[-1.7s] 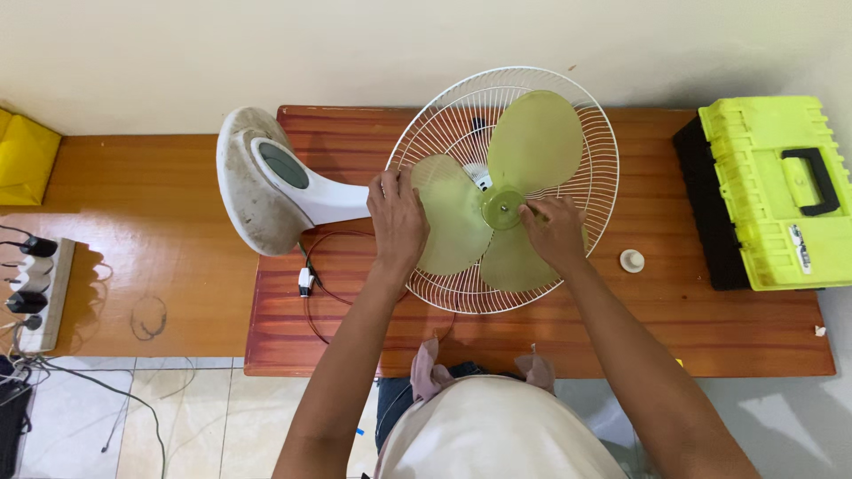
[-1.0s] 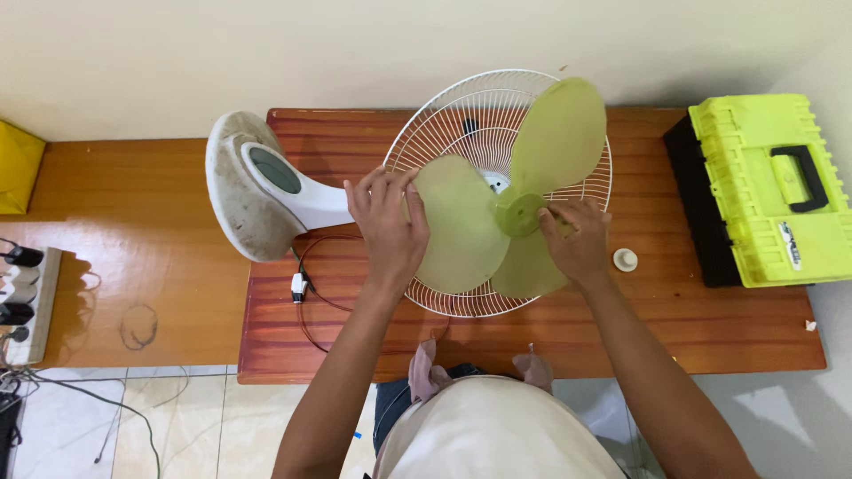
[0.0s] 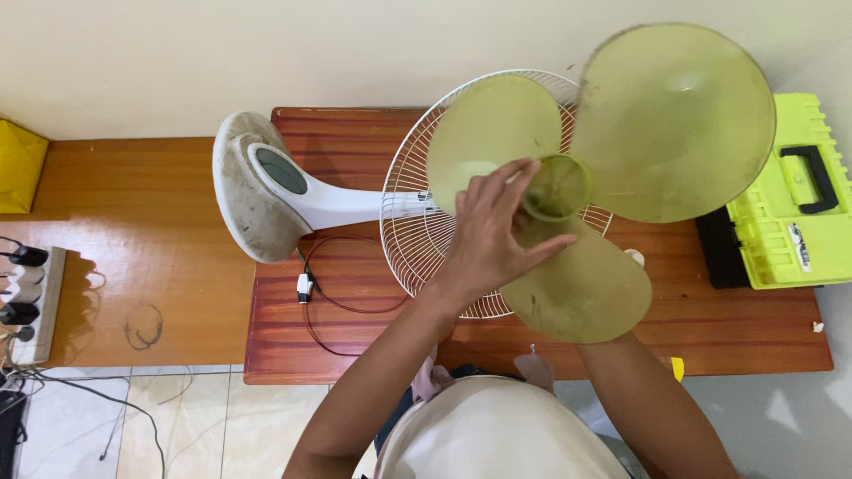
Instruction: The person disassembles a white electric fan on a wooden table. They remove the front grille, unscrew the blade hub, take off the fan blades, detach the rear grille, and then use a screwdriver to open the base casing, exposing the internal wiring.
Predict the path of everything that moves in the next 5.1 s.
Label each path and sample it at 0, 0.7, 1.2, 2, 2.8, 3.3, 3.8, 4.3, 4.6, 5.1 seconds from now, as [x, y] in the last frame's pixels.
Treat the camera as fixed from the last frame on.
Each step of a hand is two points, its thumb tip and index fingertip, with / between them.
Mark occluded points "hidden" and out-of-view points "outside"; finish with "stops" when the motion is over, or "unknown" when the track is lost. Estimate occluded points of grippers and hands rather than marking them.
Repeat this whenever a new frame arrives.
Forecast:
green three-blade fan propeller: [556, 188] [536, 184] [541, 168] [793, 151] [668, 147] [629, 166] [625, 179] stops
white wire rear fan grille: [473, 202] [473, 202] [473, 202] [473, 202] [560, 207] [541, 204] [517, 204] [496, 217] stops
white fan body with motor and base: [335, 206] [335, 206] [335, 206] [335, 206] [356, 198] [352, 200] [344, 201] [338, 211] stops
left hand: [569, 244]/[533, 161] [474, 197]/[470, 176] [469, 185]/[470, 168] [572, 209]/[570, 193] [401, 217]/[396, 207] [393, 216]/[389, 208] [391, 212]/[376, 202] [384, 213]/[376, 194] stops
right hand: [585, 226]/[545, 198] [557, 197]/[558, 198] [598, 254]/[597, 242] [795, 231]/[792, 227] [694, 215]/[688, 209] [648, 224]/[645, 221] [615, 217]/[625, 212] [474, 225]/[502, 208] [481, 233]/[490, 211] [479, 232]/[505, 214]

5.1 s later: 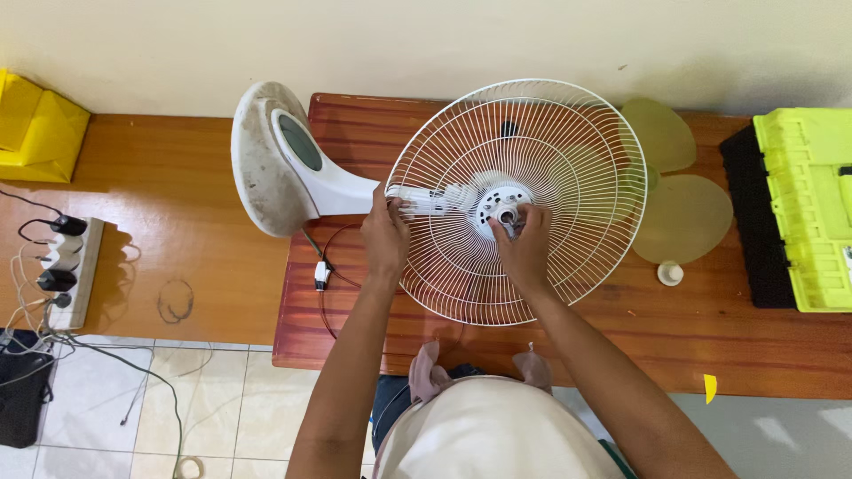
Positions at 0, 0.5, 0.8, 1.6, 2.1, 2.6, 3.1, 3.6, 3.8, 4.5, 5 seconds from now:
right hand: [490, 225]/[517, 208] [489, 222]/[522, 204] [495, 230]/[509, 204] [511, 238]/[501, 207] [504, 241]/[486, 219] [511, 233]/[498, 205] [507, 237]/[493, 218] [496, 228]/[503, 204] [500, 236]/[488, 234] [489, 227]/[517, 202] [493, 229]/[503, 204]

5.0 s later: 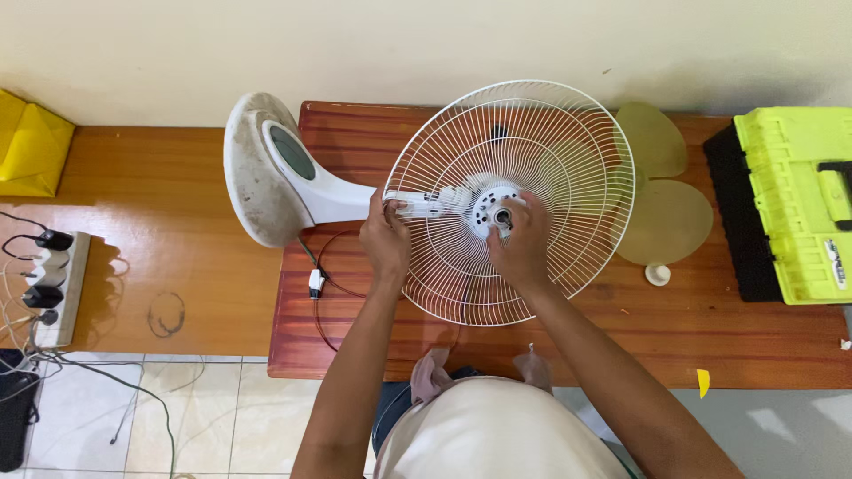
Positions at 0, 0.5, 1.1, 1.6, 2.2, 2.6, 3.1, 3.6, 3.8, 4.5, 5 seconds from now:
white wire rear fan grille: [498, 210] [501, 211] [500, 212] [500, 212] [500, 212] [503, 213] [501, 222] [503, 240] [501, 247] [501, 255] [500, 254]
white ribbed grille lock nut: [502, 216] [504, 217] [504, 218] [505, 219] [505, 217] [511, 225] [635, 259] [624, 291] hidden hidden hidden
left hand: [393, 206]/[387, 184] [394, 211]/[386, 181] [394, 213]/[386, 182] [393, 212]/[385, 186] [394, 211]/[386, 182] [397, 210]/[391, 184] [394, 212]/[383, 191] [396, 223]/[387, 205] [398, 228]/[388, 210] [389, 236]/[394, 218] [381, 241]/[388, 231]
right hand: [492, 233]/[502, 207] [490, 238]/[488, 218] [506, 247]/[493, 238] [499, 234]/[509, 201] [488, 231]/[515, 206] [496, 239]/[510, 208] [614, 260]/[644, 247] [637, 277]/[628, 282] [625, 263]/[611, 267] [621, 271]/[606, 275] [622, 268]/[608, 275]

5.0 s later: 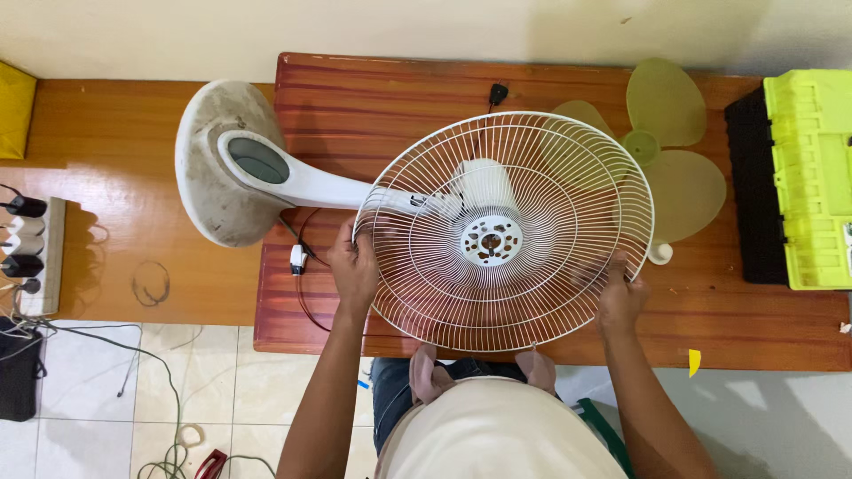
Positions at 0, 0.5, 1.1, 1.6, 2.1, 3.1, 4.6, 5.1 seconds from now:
white wire rear fan grille: [491, 241] [491, 239] [570, 135] [526, 25] [447, 43] [356, 80] [448, 311] [469, 285]
white fan body with motor and base: [324, 190] [315, 193] [341, 144] [390, 139] [394, 157] [369, 146] stops
left hand: [364, 229]/[372, 217] [379, 209]/[381, 188] [418, 142]/[414, 122] [460, 169]/[458, 149] [430, 175]/[427, 155] [165, 254]/[212, 198] [323, 296]/[356, 282] [388, 253]/[407, 253]
right hand: [620, 254]/[605, 260] [617, 259]/[603, 259] [720, 206]/[694, 209] [682, 133]/[643, 139] [638, 122]/[603, 127] [575, 148]/[559, 136] [564, 302]/[614, 292] [463, 354]/[431, 312]

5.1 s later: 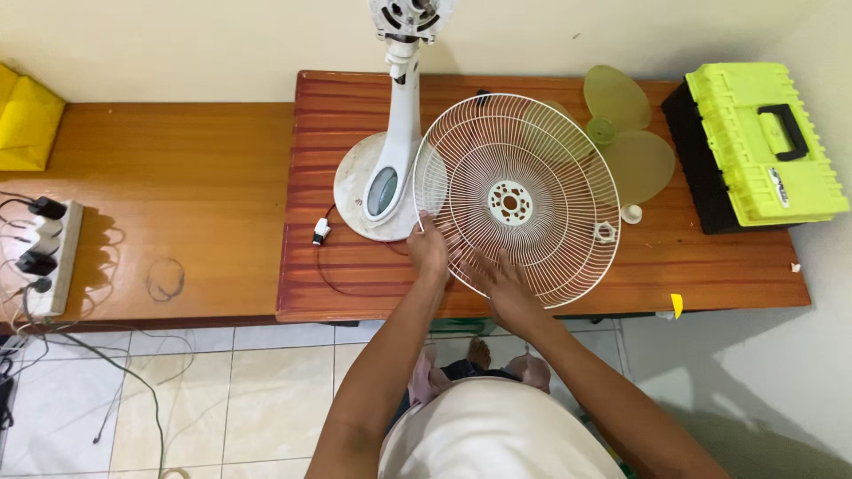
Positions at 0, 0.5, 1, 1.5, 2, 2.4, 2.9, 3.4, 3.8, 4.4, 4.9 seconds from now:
white wire rear fan grille: [510, 202] [507, 199] [535, 178] [540, 172] [525, 168] stops
white fan body with motor and base: [402, 126] [402, 126] [402, 126] [402, 126] [402, 126] [405, 130] [390, 123] [371, 112] [376, 120] [377, 123] [385, 137]
power cord with white connector: [321, 230] [321, 230] [321, 230] [321, 230] [321, 230] [314, 238] [263, 230] [40, 259] [131, 225] [169, 260] [165, 248]
left hand: [423, 213]/[435, 219] [430, 210]/[430, 217] [462, 219]/[460, 212] [433, 226]/[432, 224] [355, 215]/[352, 205] [345, 250]/[349, 235] [262, 255]/[264, 239] [32, 268]/[33, 259] [131, 225]/[132, 219] [306, 205]/[328, 209] [255, 122]/[270, 129]
right hand: [493, 298]/[464, 260] [496, 299]/[464, 268] [522, 267]/[488, 239] [522, 251]/[490, 224] [461, 231]/[474, 206] [387, 103]/[418, 76] [382, 96]/[405, 83] [371, 83]/[386, 83] [372, 94]/[384, 101] [371, 109]/[383, 96] [376, 131]/[387, 118]

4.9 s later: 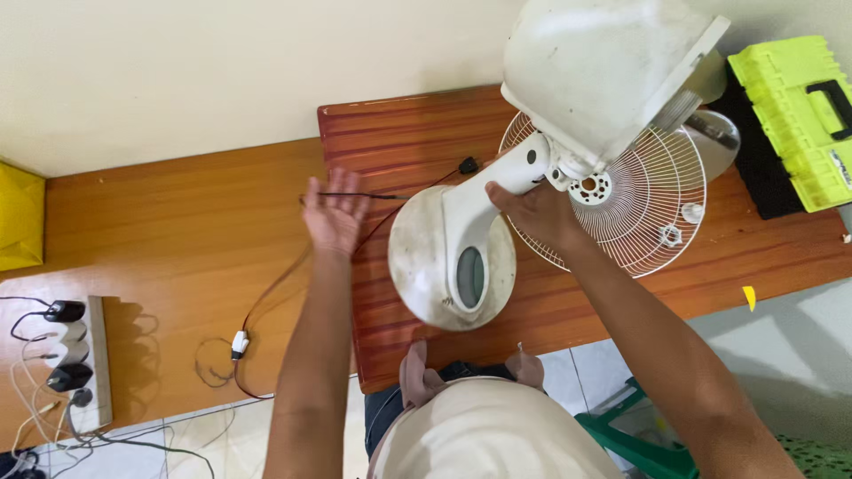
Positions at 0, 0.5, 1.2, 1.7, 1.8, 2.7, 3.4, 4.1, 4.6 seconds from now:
white fan body with motor and base: [490, 189] [458, 178] [466, 168] [464, 179] [456, 182] [390, 222] [387, 235] [391, 254] [387, 240]
power cord with white connector: [240, 345] [201, 367] [181, 299] stops
left hand: [313, 183]/[319, 182] [158, 280]/[194, 267] [341, 176]/[294, 148] [502, 188]/[455, 112] [502, 211]/[459, 119] [400, 223]/[401, 182] [406, 248]/[411, 209] [407, 271]/[412, 237] [400, 251]/[412, 217]
right hand: [490, 189]/[496, 171] [456, 166]/[471, 143] [463, 161]/[470, 147] [464, 152]/[473, 128] [458, 160]/[466, 131] [502, 191]/[523, 164] [514, 227]/[539, 190] [522, 220]/[531, 199] [520, 216]/[534, 197]

